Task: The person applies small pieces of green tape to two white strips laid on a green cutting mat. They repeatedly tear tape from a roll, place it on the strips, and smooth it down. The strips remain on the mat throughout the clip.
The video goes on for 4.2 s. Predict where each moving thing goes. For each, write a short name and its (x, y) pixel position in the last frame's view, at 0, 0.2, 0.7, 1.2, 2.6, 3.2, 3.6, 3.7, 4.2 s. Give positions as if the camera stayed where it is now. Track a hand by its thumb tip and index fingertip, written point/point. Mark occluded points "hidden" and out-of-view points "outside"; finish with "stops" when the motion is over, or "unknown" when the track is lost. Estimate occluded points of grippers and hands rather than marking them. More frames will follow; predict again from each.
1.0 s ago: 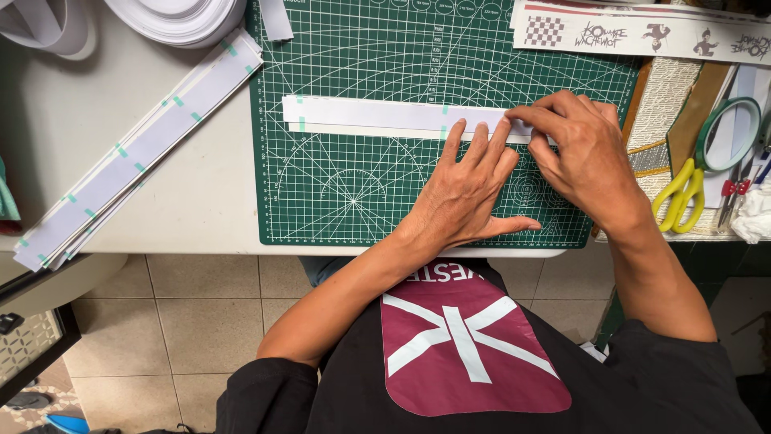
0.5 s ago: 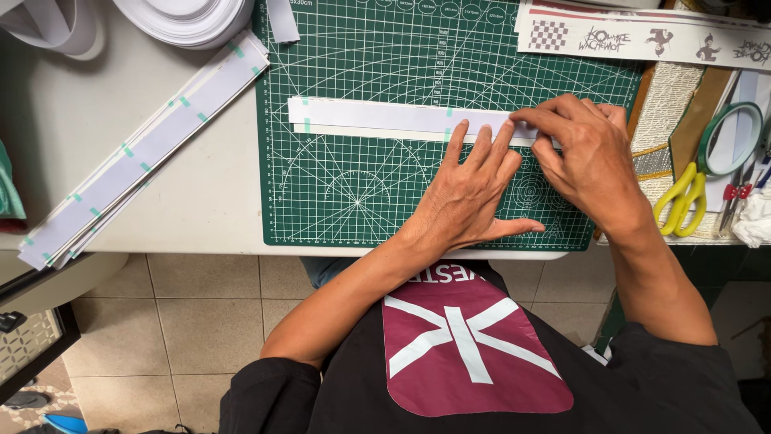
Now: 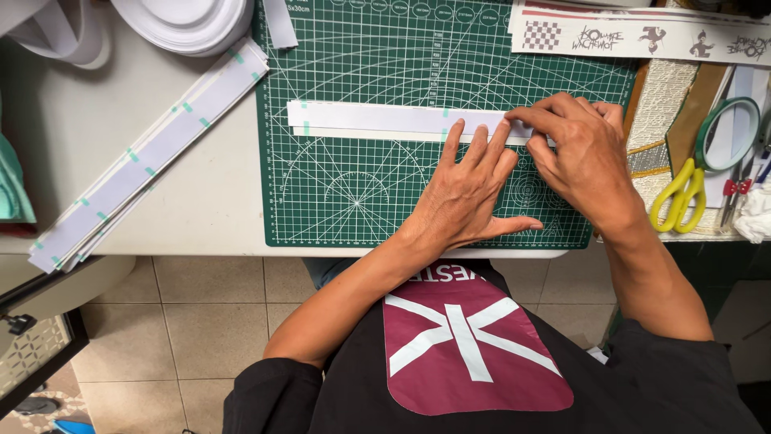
small piece of green tape: hidden hidden hidden hidden (478, 194) (430, 98) (349, 73) (338, 69) (321, 70)
left hand: (541, 229)/(497, 158) (541, 229)/(497, 161) (540, 228)/(499, 156) (500, 204)/(487, 163) (417, 190)/(408, 160) (371, 157)/(358, 139) (385, 162)/(366, 145) (390, 163)/(367, 142) (403, 169)/(373, 138)
right hand: (532, 133)/(512, 117) (532, 133)/(514, 118) (538, 175)/(531, 147) (536, 176)/(534, 149) (478, 195)/(498, 182) (429, 107)/(434, 93) (343, 81)/(361, 81) (326, 77)/(350, 80) (307, 75)/(338, 82)

